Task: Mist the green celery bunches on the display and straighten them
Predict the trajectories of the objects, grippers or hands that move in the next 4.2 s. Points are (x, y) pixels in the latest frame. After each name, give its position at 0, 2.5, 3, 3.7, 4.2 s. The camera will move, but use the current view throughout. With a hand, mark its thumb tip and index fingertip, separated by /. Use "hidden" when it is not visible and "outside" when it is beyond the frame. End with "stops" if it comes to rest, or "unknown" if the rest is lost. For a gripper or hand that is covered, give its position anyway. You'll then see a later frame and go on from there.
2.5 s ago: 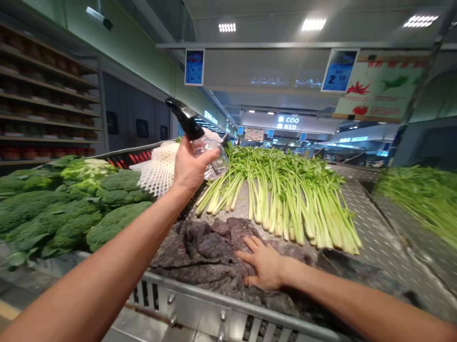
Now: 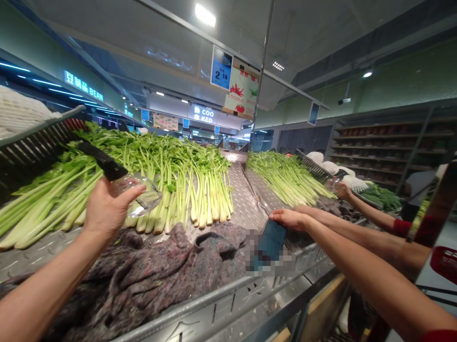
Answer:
clear spray bottle with black trigger: (126, 184) (121, 187) (136, 184) (167, 190) (275, 142)
left hand: (146, 186)/(130, 178) (138, 188)/(120, 180) (145, 202)/(141, 186) (168, 211)/(156, 185) (261, 268)/(268, 256)
right hand: (267, 218)/(273, 223) (258, 209)/(259, 208) (117, 203)/(141, 175) (157, 183)/(160, 179) (276, 126)/(268, 127)

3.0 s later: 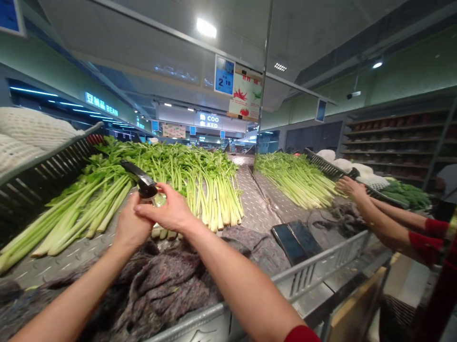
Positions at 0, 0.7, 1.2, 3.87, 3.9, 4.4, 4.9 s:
clear spray bottle with black trigger: (150, 191) (179, 196) (283, 142) (341, 137) (341, 137) (342, 136) (317, 130)
dark smartphone: (288, 243) (288, 243) (288, 243) (281, 208) (281, 207) (292, 237) (287, 240)
left hand: (159, 208)/(155, 193) (181, 216)/(168, 191) (277, 273)/(283, 260) (260, 192)/(266, 195) (260, 192)/(266, 195) (276, 214)/(280, 219) (267, 208)/(269, 212)
right hand: (134, 211)/(154, 183) (169, 189)/(172, 186) (283, 125)/(275, 127) (335, 119)/(331, 116) (337, 118)/(333, 115) (333, 121)/(330, 118) (308, 116)/(305, 113)

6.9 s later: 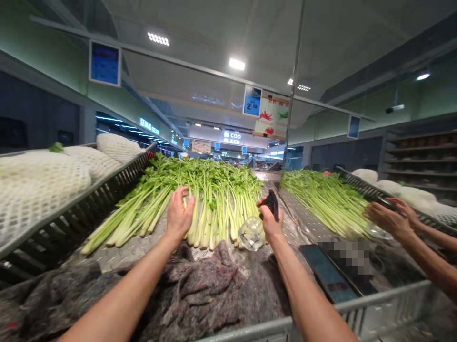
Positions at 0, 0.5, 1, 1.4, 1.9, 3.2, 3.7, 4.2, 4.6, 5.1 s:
clear spray bottle with black trigger: (259, 223) (259, 228) (244, 203) (241, 213) (230, 222) (180, 227) (165, 257) (212, 212) (198, 230) (202, 229)
left hand: (193, 197)/(189, 188) (192, 201)/(188, 190) (187, 200)/(185, 192) (186, 199)/(181, 189) (185, 200)/(180, 189) (151, 197)/(146, 186) (132, 192)/(126, 182) (152, 197)/(148, 186) (158, 199)/(154, 188) (161, 201)/(157, 190)
right hand: (261, 205)/(261, 200) (260, 210)/(259, 204) (246, 188)/(246, 183) (242, 195)/(242, 192) (229, 203)/(227, 197) (179, 206)/(178, 198) (157, 230)/(154, 227) (212, 192)/(213, 186) (196, 207)/(194, 203) (199, 204)/(199, 200)

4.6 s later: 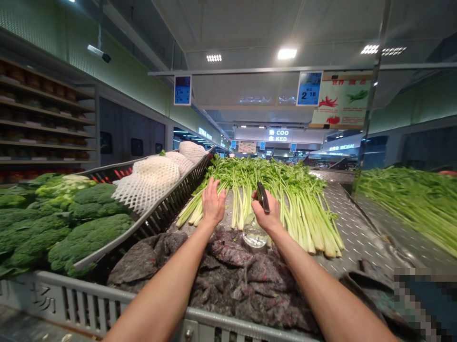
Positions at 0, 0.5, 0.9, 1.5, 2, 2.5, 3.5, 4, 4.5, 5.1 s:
clear spray bottle with black trigger: (258, 222) (262, 222) (294, 221) (288, 223) (316, 239) (321, 232) (357, 231) (337, 238) (313, 213) (308, 219)
left hand: (223, 191)/(219, 181) (225, 193)/(221, 183) (228, 192)/(225, 182) (230, 196)/(227, 186) (231, 194)/(227, 184) (283, 260)/(294, 258) (326, 251)/(331, 249) (282, 241)/(283, 219) (241, 181)/(235, 168) (237, 184)/(231, 172)
right hand: (256, 201)/(254, 197) (259, 198)/(257, 194) (291, 199)/(291, 195) (286, 200)/(285, 195) (315, 214)/(313, 207) (323, 210)/(322, 203) (359, 205)/(360, 199) (337, 211)/(334, 207) (316, 187)/(315, 185) (307, 198)/(306, 193)

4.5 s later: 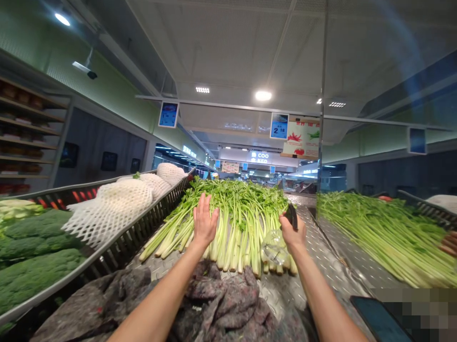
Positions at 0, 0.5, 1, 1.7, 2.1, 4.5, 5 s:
clear spray bottle with black trigger: (280, 238) (276, 245) (251, 256) (247, 259) (227, 262) (232, 280) (232, 281)
right hand: (282, 213)/(282, 212) (275, 224)/(275, 218) (249, 232)/(249, 225) (245, 235)/(245, 230) (228, 232)/(228, 230) (223, 251)/(226, 244) (223, 251)/(227, 243)

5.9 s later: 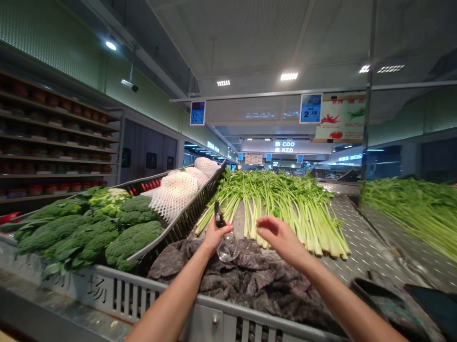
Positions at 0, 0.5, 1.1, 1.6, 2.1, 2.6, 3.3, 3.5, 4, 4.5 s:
clear spray bottle with black trigger: (225, 238) (224, 240) (217, 241) (225, 243) (238, 234) (243, 239) (249, 241) (249, 242) (270, 242) (274, 245)
left hand: (238, 222)/(231, 210) (232, 224)/(228, 215) (226, 225)/(223, 217) (233, 231)/(231, 217) (246, 222)/(245, 214) (253, 230)/(252, 221) (258, 230)/(258, 220) (259, 233)/(260, 221) (281, 229)/(279, 218) (284, 233)/(281, 219)

